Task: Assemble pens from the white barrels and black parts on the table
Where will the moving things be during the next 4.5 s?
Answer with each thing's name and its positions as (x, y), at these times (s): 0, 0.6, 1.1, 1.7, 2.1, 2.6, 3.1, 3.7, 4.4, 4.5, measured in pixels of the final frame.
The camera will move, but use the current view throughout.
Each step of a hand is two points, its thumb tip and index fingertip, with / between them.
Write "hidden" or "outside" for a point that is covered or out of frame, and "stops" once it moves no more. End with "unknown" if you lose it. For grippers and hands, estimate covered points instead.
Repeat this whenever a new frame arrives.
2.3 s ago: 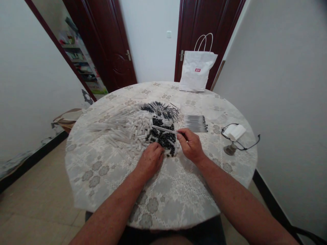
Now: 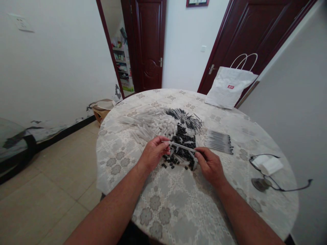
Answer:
translucent white pen barrel: (183, 147) (182, 149) (181, 148) (175, 150) (179, 151) (202, 146) (216, 150) (217, 151) (220, 153) (220, 153)
clear pen cap: (169, 142) (169, 146) (169, 144) (168, 143) (171, 145) (191, 144) (208, 148) hidden hidden hidden
left hand: (170, 143)/(169, 142) (166, 140)/(165, 135) (168, 142)/(165, 140) (166, 139)/(168, 139) (168, 141)/(171, 140) (178, 149)/(178, 146) (167, 141)/(168, 140) (158, 139)/(158, 137) (162, 140)/(163, 141) (168, 143)/(169, 144)
right hand: (197, 154)/(194, 152) (196, 155)/(194, 151) (195, 155)/(193, 151) (187, 162)/(181, 156) (186, 157)/(184, 158) (205, 151)/(202, 149) (214, 151)/(213, 150) (209, 149)/(209, 147) (197, 152)/(195, 151) (198, 151)/(196, 150)

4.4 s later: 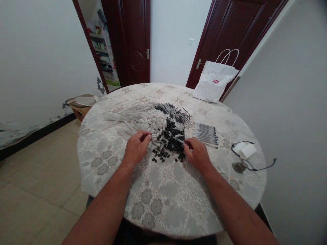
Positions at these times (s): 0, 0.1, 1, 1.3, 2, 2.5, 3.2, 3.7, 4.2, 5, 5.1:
translucent white pen barrel: (149, 135) (151, 139) (156, 139) (154, 138) (151, 135) (150, 136) (149, 135) (151, 136) (166, 146) (152, 135) (152, 136)
thin black pen refill: hidden hidden hidden hidden (188, 121) (182, 126) (170, 141) (169, 143) hidden hidden hidden
left hand: (151, 136)/(152, 136) (157, 138)/(158, 139) (160, 138)/(160, 139) (158, 137)/(159, 139) (156, 136)/(157, 140) (150, 132)/(152, 136) (149, 131)/(150, 135) (154, 133)/(153, 135) (166, 144)/(166, 147) (154, 134)/(155, 135) (154, 134)/(155, 136)
right hand: (185, 145)/(183, 144) (187, 144)/(185, 143) (182, 144)/(179, 141) (195, 139)/(192, 137) (190, 130)/(190, 130) (183, 136)/(183, 137) (181, 147)/(180, 148) (179, 148)/(177, 149) (174, 152)/(175, 154) (178, 160)/(178, 163) (177, 161)/(176, 162)

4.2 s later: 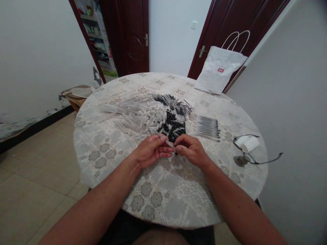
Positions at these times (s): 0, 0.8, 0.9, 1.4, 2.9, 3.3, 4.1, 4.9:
translucent white pen barrel: (166, 140) (151, 128) (151, 129) (158, 132) (160, 135) stops
small black pen end plug: hidden hidden (174, 147) (171, 139) (174, 138) (174, 137) (174, 140) (174, 140)
left hand: (166, 138)/(166, 140) (153, 127)/(154, 129) (153, 127)/(154, 129) (160, 131)/(160, 131) (165, 137)/(165, 134) (165, 136)/(165, 134) (167, 138)/(166, 136) (166, 137)/(167, 137)
right hand: (174, 146)/(176, 147) (178, 154)/(178, 156) (177, 154)/(176, 156) (173, 142)/(174, 137) (174, 139)/(173, 140) (177, 140)/(176, 137) (176, 141)/(176, 148) (175, 143)/(175, 145)

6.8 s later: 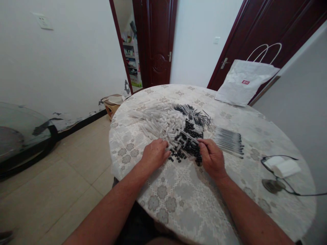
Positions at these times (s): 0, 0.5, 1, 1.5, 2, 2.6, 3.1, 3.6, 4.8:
translucent white pen barrel: (191, 137) (189, 138) (192, 137) (187, 137) (186, 139) (188, 140) (221, 149) (219, 149) hidden
clear pen cap: hidden (167, 138) (173, 128) (174, 130) (177, 134) (182, 136) hidden hidden hidden
left hand: (169, 152)/(168, 149) (169, 137)/(168, 140) (173, 125)/(172, 125) (174, 129)/(173, 129) (177, 132)/(177, 131) (183, 135)/(183, 134) (183, 136)/(182, 136) (176, 131)/(177, 131) (152, 123)/(153, 121)
right hand: (201, 145)/(197, 141) (201, 146)/(196, 143) (203, 146)/(198, 142) (199, 146)/(196, 142) (193, 149)/(190, 143) (193, 148)/(189, 148) (225, 152)/(224, 151) (224, 151)/(222, 151) (208, 144)/(207, 139)

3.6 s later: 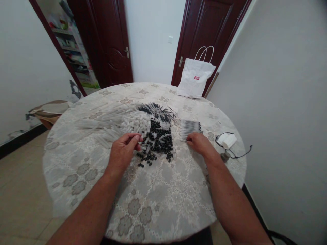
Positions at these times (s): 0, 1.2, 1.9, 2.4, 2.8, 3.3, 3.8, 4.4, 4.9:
translucent white pen barrel: (186, 141) hidden hidden hidden hidden hidden hidden (192, 144) (192, 144)
translucent white pen barrel: hidden hidden hidden hidden hidden (89, 155) (96, 147) (112, 133) (125, 131)
thin black pen refill: hidden hidden hidden hidden (175, 119) (176, 115) (171, 120) (156, 141) (159, 139)
left hand: (139, 136)/(141, 136) (109, 133)/(111, 130) (112, 158)/(110, 156) (108, 164)/(108, 159) (91, 155)/(92, 161) (82, 147)/(85, 151) (93, 145)/(94, 151) (109, 129)/(110, 133) (121, 127)/(120, 131)
right hand: (189, 142)/(188, 142) (175, 139)/(174, 135) (181, 134)/(178, 131) (180, 128)/(181, 127) (179, 126)/(179, 126) (178, 123)/(182, 124) (171, 134)/(173, 136) (164, 146)/(163, 146) (168, 142)/(167, 143)

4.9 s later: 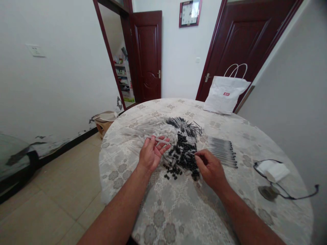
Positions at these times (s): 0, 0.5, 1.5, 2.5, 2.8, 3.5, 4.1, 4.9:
translucent white pen barrel: (159, 140) (159, 142) (173, 151) (169, 146) (170, 146) (170, 148) (176, 151) (176, 152)
thin black pen refill: (186, 152) (186, 152) (183, 159) hidden hidden hidden hidden hidden
small black pen end plug: hidden hidden hidden hidden hidden (194, 170) (188, 156) (190, 156)
left hand: (156, 137)/(155, 140) (155, 138)/(154, 140) (172, 147)/(171, 148) (168, 145)/(169, 145) (169, 145)/(169, 146) (170, 146)/(169, 147) (176, 152)/(174, 150) (179, 153)/(176, 151)
right hand: (197, 157)/(195, 158) (197, 158)/(196, 159) (189, 165)/(189, 165) (204, 174)/(201, 173) (201, 176)/(199, 174) (198, 172)/(195, 170) (189, 159)/(189, 157) (191, 159)/(190, 156)

